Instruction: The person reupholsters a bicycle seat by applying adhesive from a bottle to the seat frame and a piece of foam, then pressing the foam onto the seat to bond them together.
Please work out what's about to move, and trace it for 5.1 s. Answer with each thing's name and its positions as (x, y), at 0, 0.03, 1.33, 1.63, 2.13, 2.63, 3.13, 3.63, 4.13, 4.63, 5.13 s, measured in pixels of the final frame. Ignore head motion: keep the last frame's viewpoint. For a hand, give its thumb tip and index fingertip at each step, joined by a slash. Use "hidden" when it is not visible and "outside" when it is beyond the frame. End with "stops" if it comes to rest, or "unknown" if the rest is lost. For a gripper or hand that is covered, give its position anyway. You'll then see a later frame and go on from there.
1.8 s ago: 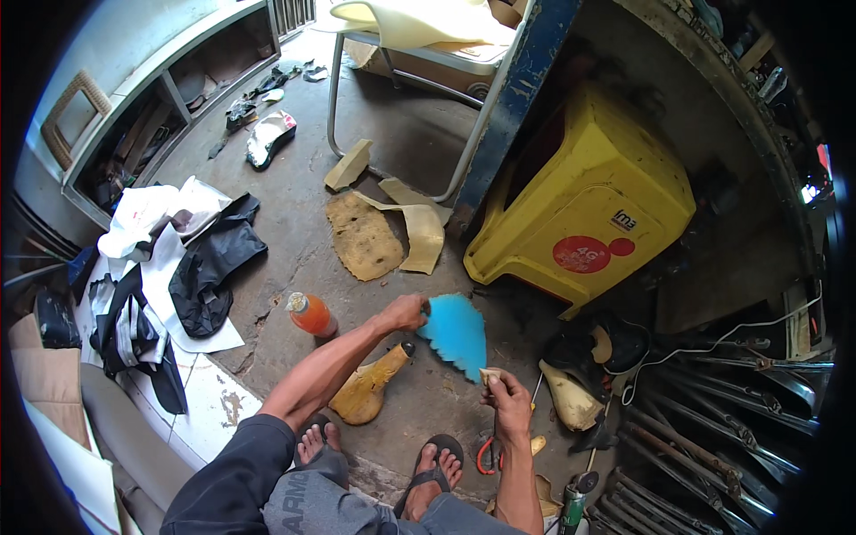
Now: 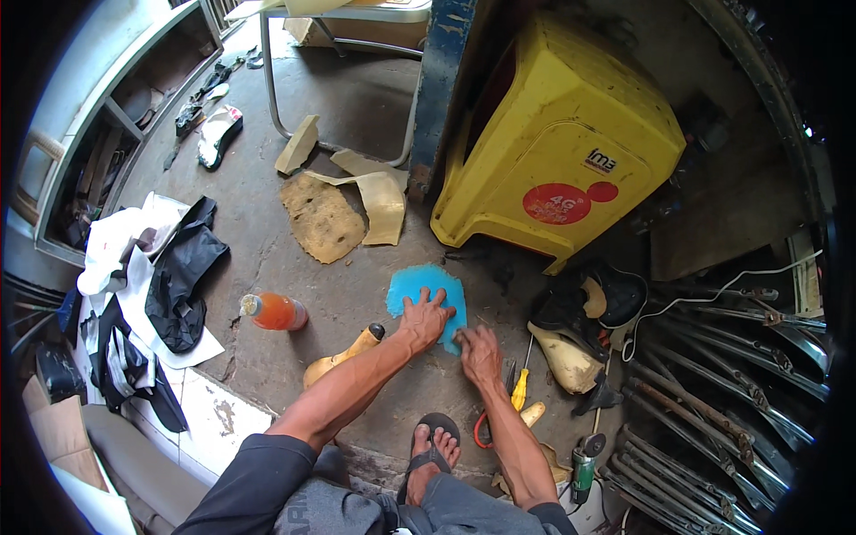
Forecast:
blue foam sheet: (427, 302) (428, 303) (387, 318) stops
bottle of orange adhesive: (274, 312) (274, 312) (274, 312) (275, 306) (324, 345) (317, 349) (309, 382) (330, 385) stops
small beige foam applicator: (460, 334) (461, 330) (457, 342) (419, 329) (402, 327) (373, 353) (386, 310) (373, 297) (364, 310) (397, 321) (363, 310)
left hand: (439, 322)/(453, 314) (440, 322)/(454, 314) (325, 372)/(307, 351) (299, 309)/(264, 293) (340, 354)/(335, 332) (334, 351)/(321, 336) (330, 381)/(301, 368) (341, 386)/(321, 369) stops
right hand: (462, 346)/(459, 337) (466, 337)/(463, 329) (456, 345)/(459, 336) (421, 333)/(419, 327) (403, 333)/(401, 325) (381, 351)/(378, 341) (389, 314)/(390, 305) (375, 297)/(378, 292) (369, 310)/(372, 307) (402, 328)/(392, 321) (370, 317)/(367, 306)

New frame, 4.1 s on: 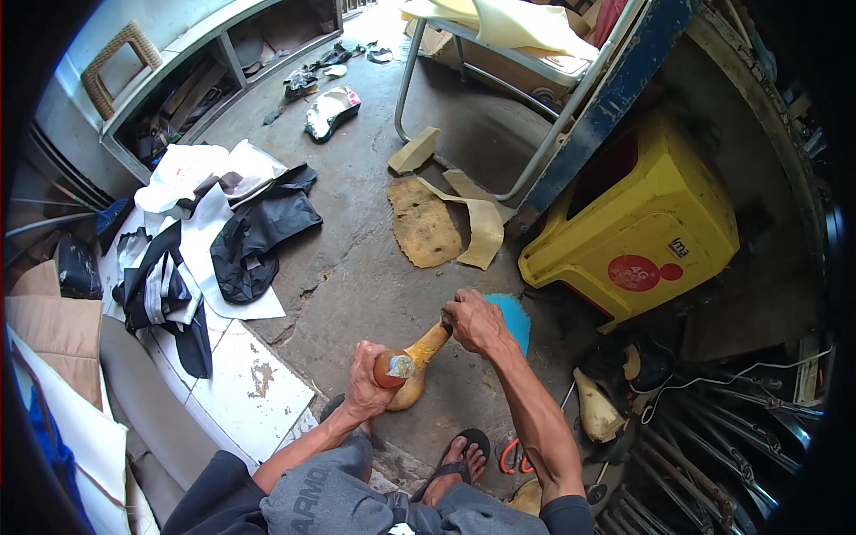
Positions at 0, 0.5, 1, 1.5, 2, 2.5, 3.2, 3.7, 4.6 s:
small beige foam applicator: (447, 318) (472, 336) (450, 318) (460, 336) (426, 363) (455, 310) (455, 333) (462, 334) (494, 374)
right hand: (452, 319)/(454, 318) (475, 343)/(468, 335) (454, 326)/(454, 315) (465, 342)/(467, 330) (437, 371)/(438, 357) (458, 306)/(458, 304) (469, 339)/(461, 335) (470, 337)/(470, 329) (494, 376)/(496, 369)

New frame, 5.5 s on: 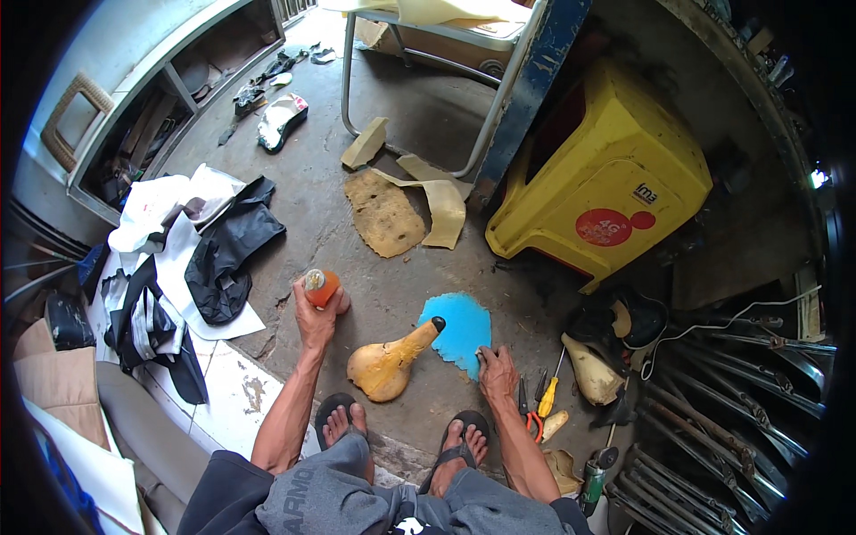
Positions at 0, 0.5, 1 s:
left hand: (338, 290)/(311, 277) (337, 314)/(304, 299) (450, 366)/(454, 355)
right hand: (481, 357)/(481, 348) (477, 356)/(477, 347) (469, 370)/(468, 361)

